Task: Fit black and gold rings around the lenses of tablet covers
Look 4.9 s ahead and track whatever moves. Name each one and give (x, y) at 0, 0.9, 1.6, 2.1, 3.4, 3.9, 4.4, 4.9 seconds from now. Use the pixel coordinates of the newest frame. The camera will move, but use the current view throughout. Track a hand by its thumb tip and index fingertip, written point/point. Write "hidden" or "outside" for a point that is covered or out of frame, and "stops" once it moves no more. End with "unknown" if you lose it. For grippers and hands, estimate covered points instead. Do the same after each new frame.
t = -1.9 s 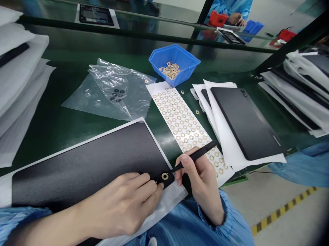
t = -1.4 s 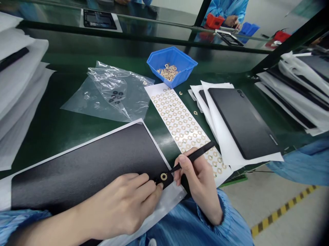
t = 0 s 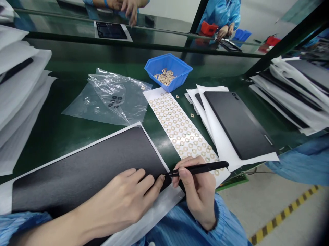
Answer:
black tweezers: (199, 169) hidden (121, 97) (113, 89) (117, 90) (123, 85) (114, 87) (116, 98)
clear plastic bag of black rings: (117, 98) (117, 98) (111, 101) (114, 87) (117, 103) (118, 104) (118, 105) (117, 107)
left hand: (151, 193)/(163, 179) (149, 184)/(151, 186) (148, 181)/(146, 181) (97, 95)/(111, 112) (102, 103)/(104, 102) (104, 106)/(105, 102) (104, 105)/(109, 108) (105, 106)/(107, 109)
right hand: (182, 168)/(178, 171) (276, 65)/(258, 79) (114, 103)/(125, 102) (106, 92)/(114, 100) (109, 96)/(122, 99) (123, 94)/(122, 88) (109, 96)/(113, 103) (107, 99)/(111, 104)

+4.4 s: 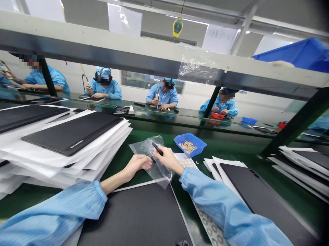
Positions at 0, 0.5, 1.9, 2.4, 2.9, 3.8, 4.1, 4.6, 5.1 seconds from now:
black tweezers: (158, 150) (158, 156) (161, 152) (195, 227) (197, 231) (198, 230) (200, 220) (194, 223) (188, 208)
clear plastic bag of black rings: (154, 159) (153, 161) (151, 165) (152, 161) stops
black lens ring: hidden hidden (156, 158) (167, 189) (186, 243) stops
left hand: (151, 159)/(152, 161) (152, 160)/(151, 161) (144, 169)/(120, 179) (153, 181)/(135, 183) (171, 222)/(157, 228) (172, 221)/(158, 227) stops
right hand: (154, 154)/(155, 158) (153, 155)/(154, 158) (157, 156)/(160, 161) (190, 239)/outside (191, 241)/outside (186, 239)/outside (193, 220)/(196, 231) (183, 237)/(192, 231) (184, 209)/(184, 212)

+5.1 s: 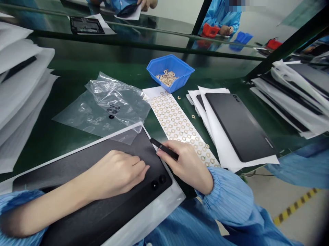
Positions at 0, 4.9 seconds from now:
black tweezers: (165, 150) outside
small stack of tablet covers and foam sheets: (239, 126) (271, 141)
right hand: (160, 152)/(161, 154) outside

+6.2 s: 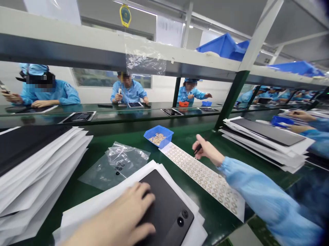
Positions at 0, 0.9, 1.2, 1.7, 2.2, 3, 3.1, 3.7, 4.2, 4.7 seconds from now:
black tweezers: (198, 149) (182, 140) (191, 148) (205, 196) (207, 197) (214, 203) (214, 204) (214, 204) (217, 206) (220, 192)
gold adhesive ring: hidden hidden (183, 164) (186, 212) (186, 212) (187, 209) (187, 209) hidden hidden (193, 206)
left hand: (148, 223)/(152, 200) (165, 227)/(173, 207) (165, 222)/(173, 207) (165, 224)/(186, 222) (166, 226)/(187, 222) (165, 224)/(187, 215) (166, 224)/(188, 215) (179, 229)/(187, 219) (177, 224)/(189, 214) (171, 216)/(180, 207)
right hand: (196, 136)/(194, 149) (175, 138)/(177, 142) (183, 150)/(188, 154) (197, 191)/(199, 199) (199, 194)/(200, 201) (198, 202)/(199, 204) (199, 204)/(199, 204) (205, 204)/(202, 201) (205, 206)/(202, 203) (211, 191)/(209, 196)

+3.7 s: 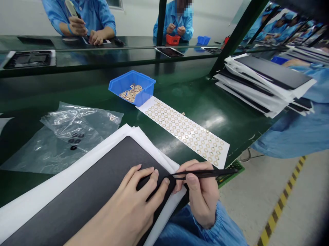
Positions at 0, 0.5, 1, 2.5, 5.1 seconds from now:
black tweezers: (203, 174) (206, 176) (221, 171) (77, 137) (151, 143)
left hand: (157, 204)/(167, 186) (154, 197)/(170, 183) (146, 193)/(159, 179) (48, 159)/(7, 194) (52, 179)/(27, 190)
right hand: (190, 174)/(188, 172) (190, 175)/(187, 175) (206, 171)/(200, 176) (84, 145)/(85, 145) (142, 162)/(145, 165)

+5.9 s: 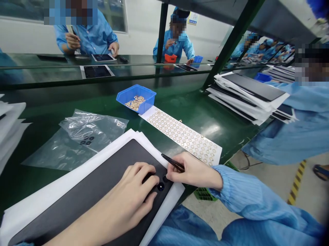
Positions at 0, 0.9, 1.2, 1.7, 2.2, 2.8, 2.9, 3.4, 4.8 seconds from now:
black tweezers: (173, 163) (198, 174) (194, 170) (193, 170) (191, 166) (190, 161) (191, 161) (197, 150) (143, 131)
small stack of tablet covers and foam sheets: (98, 202) (98, 202) (98, 202) (98, 202) (98, 202) (98, 202) (98, 202) (98, 202) (118, 194)
left hand: (152, 190)/(159, 186) (148, 191)/(167, 181) (149, 192)/(167, 181) (150, 192)/(167, 181) (152, 192)/(168, 181) (151, 193)/(167, 182) (151, 193)/(168, 182) (150, 192)/(158, 192) (101, 156)/(102, 159)
right hand: (169, 177)/(172, 180) (176, 171)/(177, 174) (173, 169)/(175, 174) (173, 170)/(176, 176) (172, 172)/(176, 175) (173, 170)/(175, 168) (173, 171)/(174, 169) (180, 160)/(181, 163) (138, 136)/(148, 137)

